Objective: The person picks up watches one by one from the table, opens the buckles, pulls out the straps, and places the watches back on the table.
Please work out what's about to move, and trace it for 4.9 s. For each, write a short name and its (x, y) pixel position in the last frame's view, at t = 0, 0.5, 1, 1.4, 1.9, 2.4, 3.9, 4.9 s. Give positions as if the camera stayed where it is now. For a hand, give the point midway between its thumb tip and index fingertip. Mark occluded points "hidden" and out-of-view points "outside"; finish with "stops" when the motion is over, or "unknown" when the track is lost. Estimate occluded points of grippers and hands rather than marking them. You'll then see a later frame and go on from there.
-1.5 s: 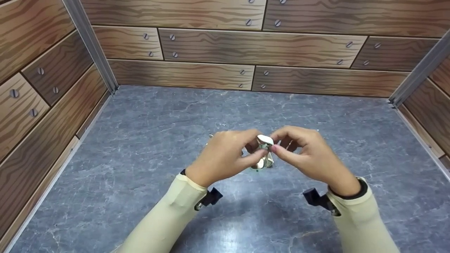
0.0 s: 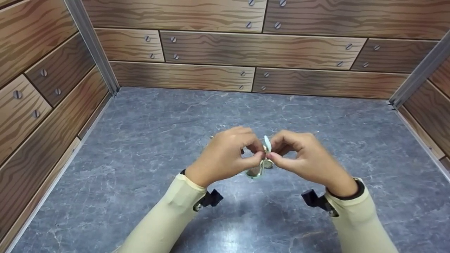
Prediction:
mint green wristwatch: (260, 162) (266, 155) (267, 157) (262, 155) stops
left hand: (266, 156) (271, 158) (275, 154) (273, 152) (272, 149) (276, 148) (272, 143) (269, 143)
right hand: (273, 156) (280, 149) (281, 148) (278, 148) (275, 145) (274, 157) (272, 152) (273, 151)

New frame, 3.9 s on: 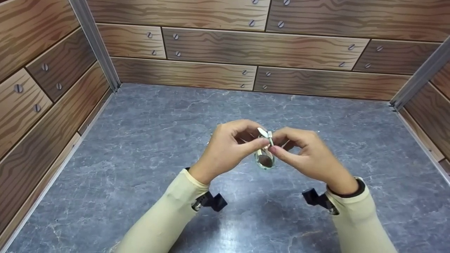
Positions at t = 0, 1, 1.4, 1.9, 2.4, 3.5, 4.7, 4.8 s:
mint green wristwatch: (265, 151) (265, 154) (263, 152) (265, 152) (257, 151) (236, 155) (230, 146) (230, 146)
left hand: (274, 142) (271, 142) (268, 141) (263, 141) (256, 150) (242, 144) (231, 130) (232, 133)
right hand: (273, 150) (274, 150) (275, 147) (277, 145) (269, 151) (256, 143) (288, 140) (290, 143)

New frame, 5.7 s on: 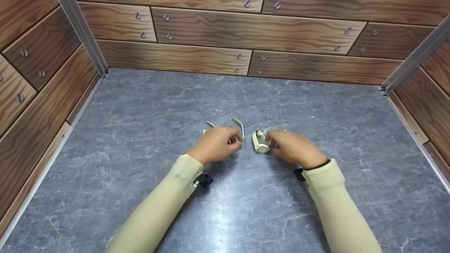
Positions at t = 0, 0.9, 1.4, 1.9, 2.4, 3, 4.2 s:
pale yellow wristwatch: (260, 143) (259, 139) (253, 122) (247, 127) (251, 133) (251, 142) (252, 142)
left hand: (248, 146) (249, 139) (246, 120) (248, 126) (254, 135) (257, 142) (259, 141)
right hand: (276, 148) (272, 149) (267, 138) (261, 141) (260, 129) (258, 143) (260, 146)

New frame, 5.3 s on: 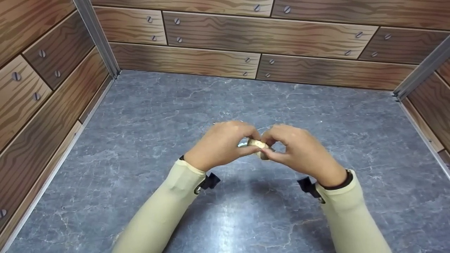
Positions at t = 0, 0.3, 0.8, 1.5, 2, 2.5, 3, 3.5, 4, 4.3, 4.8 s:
pale yellow wristwatch: (259, 148) (260, 148) (261, 146) (260, 148) (262, 144) (261, 144) (261, 144) (262, 139) (258, 143) (263, 145) (262, 145)
left hand: (265, 150) (263, 151) (263, 147) (264, 152) (265, 145) (268, 148) (268, 145) (266, 137) (266, 141) (270, 141) (267, 144)
right hand: (267, 153) (268, 153) (270, 151) (270, 151) (274, 147) (273, 149) (273, 147) (272, 144) (267, 143) stops

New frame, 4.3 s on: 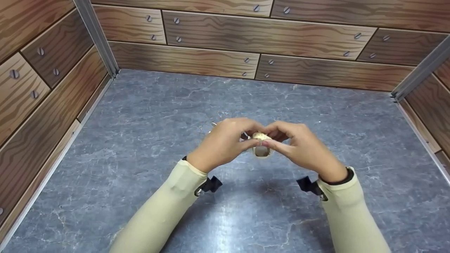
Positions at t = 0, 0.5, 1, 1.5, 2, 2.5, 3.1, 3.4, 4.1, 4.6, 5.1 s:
left hand: (269, 141) (266, 143) (266, 144) (268, 143) (264, 146) (264, 142) (261, 148) (261, 147) (264, 139) (262, 144) (261, 149)

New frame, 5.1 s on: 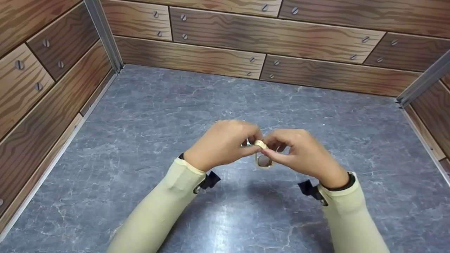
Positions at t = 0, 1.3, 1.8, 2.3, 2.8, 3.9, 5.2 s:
pale yellow wristwatch: (263, 154) (262, 154) (263, 154) (267, 146) (268, 143) (266, 142) (265, 145)
left hand: (266, 149) (269, 149) (270, 147) (273, 139) stops
right hand: (267, 154) (269, 154) (270, 152) (275, 144) (278, 141) (276, 141) (274, 146)

